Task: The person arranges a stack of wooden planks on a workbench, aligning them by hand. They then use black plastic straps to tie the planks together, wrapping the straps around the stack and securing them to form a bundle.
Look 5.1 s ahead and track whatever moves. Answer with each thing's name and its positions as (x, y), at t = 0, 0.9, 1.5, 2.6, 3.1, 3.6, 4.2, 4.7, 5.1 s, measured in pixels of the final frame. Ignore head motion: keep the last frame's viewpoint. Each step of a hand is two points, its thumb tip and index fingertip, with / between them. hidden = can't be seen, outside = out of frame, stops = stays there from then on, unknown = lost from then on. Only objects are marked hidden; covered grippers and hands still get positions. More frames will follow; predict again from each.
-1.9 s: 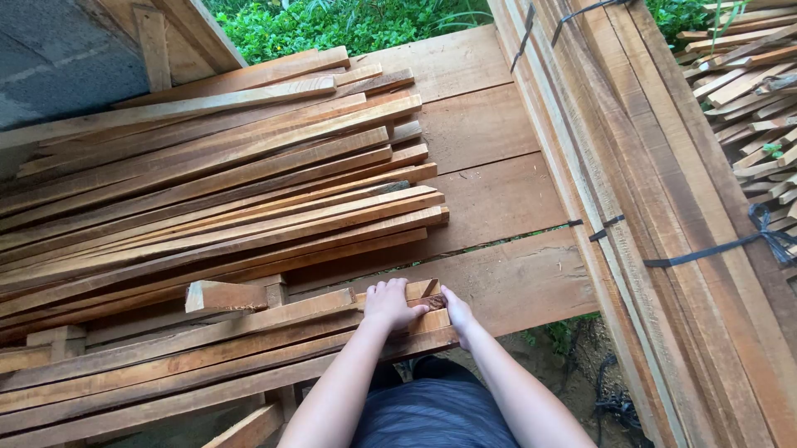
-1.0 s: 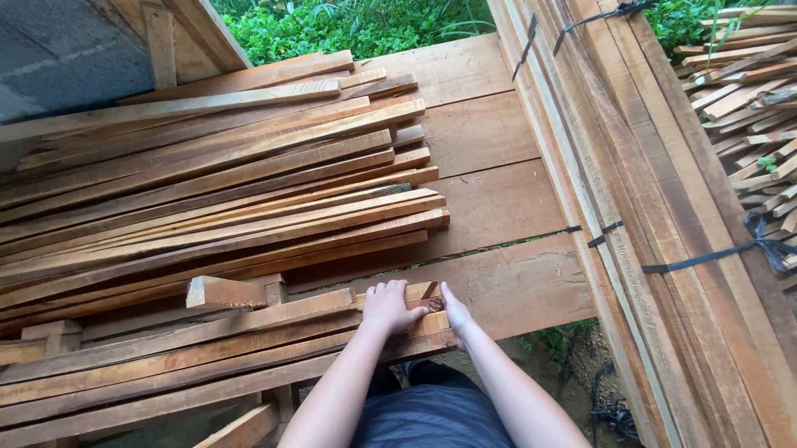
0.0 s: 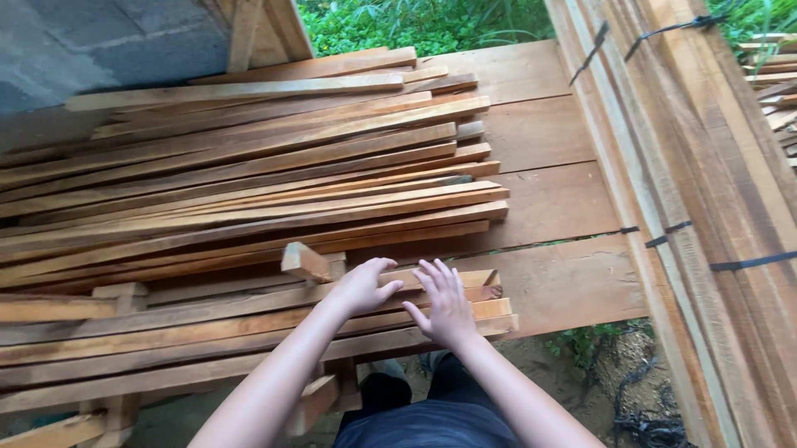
stack of long wooden planks: (230, 339) (164, 343) (148, 347) (135, 347) (137, 343) (151, 340) (175, 332) (222, 327) (242, 330)
left hand: (396, 285)/(394, 265) (308, 318)/(282, 283) (222, 320)/(217, 296) (204, 373)/(206, 298) (209, 371)/(213, 297) (219, 370)/(221, 296) (267, 364)/(269, 293) (307, 364)/(311, 292) (329, 362)/(328, 290)
right hand: (404, 305)/(413, 272) (333, 320)/(334, 301) (194, 360)/(210, 293) (214, 373)/(206, 299) (215, 373)/(209, 299) (224, 370)/(219, 295) (286, 360)/(274, 289) (321, 363)/(316, 289) (343, 358)/(333, 286)

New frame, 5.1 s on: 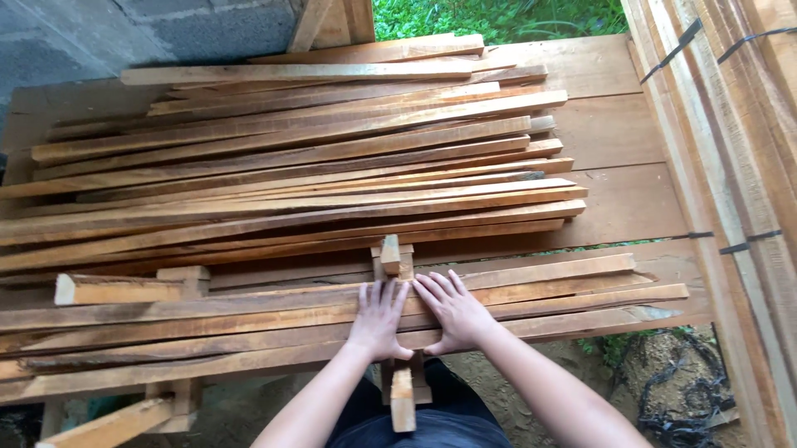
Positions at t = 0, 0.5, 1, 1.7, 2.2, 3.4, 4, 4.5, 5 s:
stack of long wooden planks: (336, 324) (335, 326) (350, 319) (389, 312) (382, 310) (369, 313) (375, 315) stops
left hand: (407, 356)/(405, 284) (408, 354)/(402, 283) (438, 307)/(415, 272) (531, 293)/(504, 271) (530, 296)/(504, 276) (529, 297)/(504, 279) (548, 268)/(524, 275) (555, 269)/(545, 271) (559, 270)/(544, 273)
right hand: (430, 354)/(416, 282) (420, 354)/(422, 286) (494, 317)/(501, 271) (582, 218)/(575, 234) (550, 226)/(542, 251) (583, 235)/(578, 247) (597, 238)/(582, 261) (593, 239)/(579, 260) (560, 242)/(544, 262)

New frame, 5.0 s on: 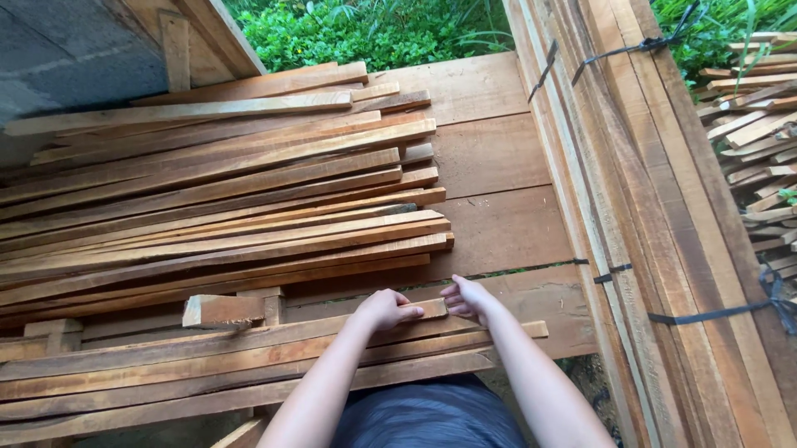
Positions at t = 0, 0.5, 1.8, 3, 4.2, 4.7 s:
left hand: (421, 314)/(413, 315) (422, 312)/(413, 314) (416, 335)/(404, 307) stops
right hand: (455, 274)/(443, 294) (439, 280)/(419, 287) (527, 264)/(517, 276) (449, 284)/(423, 290) (475, 276)/(472, 275) (500, 290)/(481, 301)

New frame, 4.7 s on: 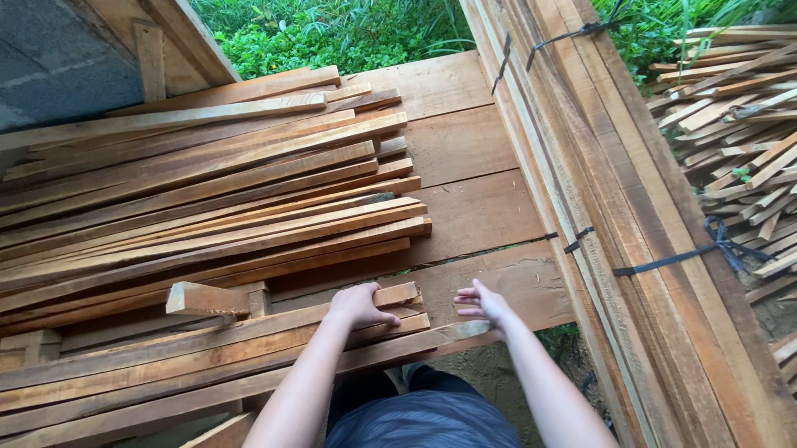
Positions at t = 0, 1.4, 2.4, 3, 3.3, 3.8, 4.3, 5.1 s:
stack of long wooden planks: (205, 367) (198, 372) (97, 385) (111, 384) (84, 384) (101, 381) (83, 387) (84, 387)
left hand: (397, 324)/(381, 297) (381, 313)/(369, 289) (190, 369)/(156, 327) (170, 368)/(145, 331) (143, 406)/(110, 348) (150, 414)/(109, 363) (108, 420)/(70, 367) (108, 417)/(82, 368)
right hand: (476, 278)/(459, 291) (430, 280)/(418, 293) (267, 330)/(282, 301) (245, 331)/(268, 307) (105, 356)/(146, 329) (71, 362)/(121, 338) (164, 410)/(124, 356) (159, 401)/(113, 357)

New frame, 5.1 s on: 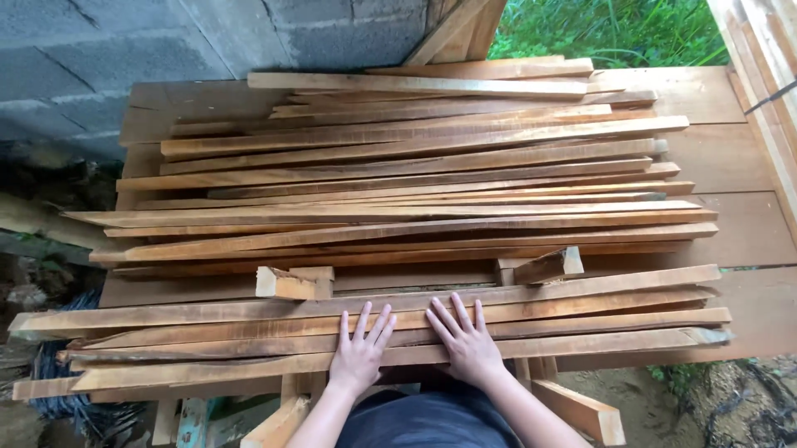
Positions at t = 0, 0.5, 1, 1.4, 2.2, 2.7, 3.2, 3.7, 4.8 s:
stack of long wooden planks: (380, 333) (385, 333) (373, 337) (364, 329) (284, 334) (270, 342) (256, 351) (274, 345) (370, 327)
left hand: (379, 366)/(393, 315) (380, 363)/(394, 316) (379, 357)/(391, 320) (385, 366)/(379, 314) (209, 366)/(242, 356) (216, 367)/(245, 359) (184, 381)/(212, 372) (182, 360)/(215, 374) (373, 335)/(385, 337)
right hand: (445, 358)/(430, 309) (406, 323)/(437, 288) (403, 317)/(428, 303) (395, 309)/(391, 291) (225, 326)/(270, 313) (210, 335)/(239, 319) (175, 340)/(206, 331) (202, 340)/(211, 310) (397, 317)/(414, 296)

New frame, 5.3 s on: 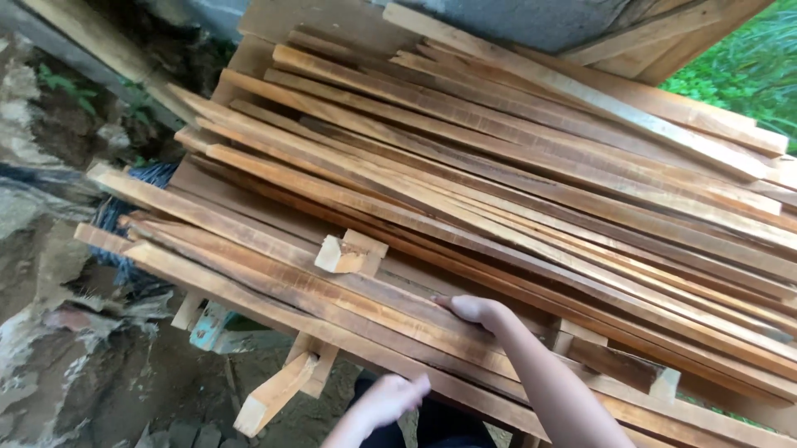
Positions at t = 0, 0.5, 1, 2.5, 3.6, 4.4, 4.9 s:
stack of long wooden planks: (392, 326) (383, 322) (385, 322) (369, 321) (413, 345) (411, 342) (476, 353)
left hand: (425, 381)/(414, 410) (452, 329)/(435, 308) (448, 325)/(436, 311) (350, 346)/(384, 345) (421, 397)/(419, 351) (447, 375)/(444, 309) (553, 347)/(511, 340)
right hand: (435, 297)/(450, 312) (441, 307)/(460, 313) (437, 310)/(447, 313) (415, 330)/(433, 310) (428, 385)/(463, 340) (488, 387)/(492, 383) (569, 423)/(527, 400)

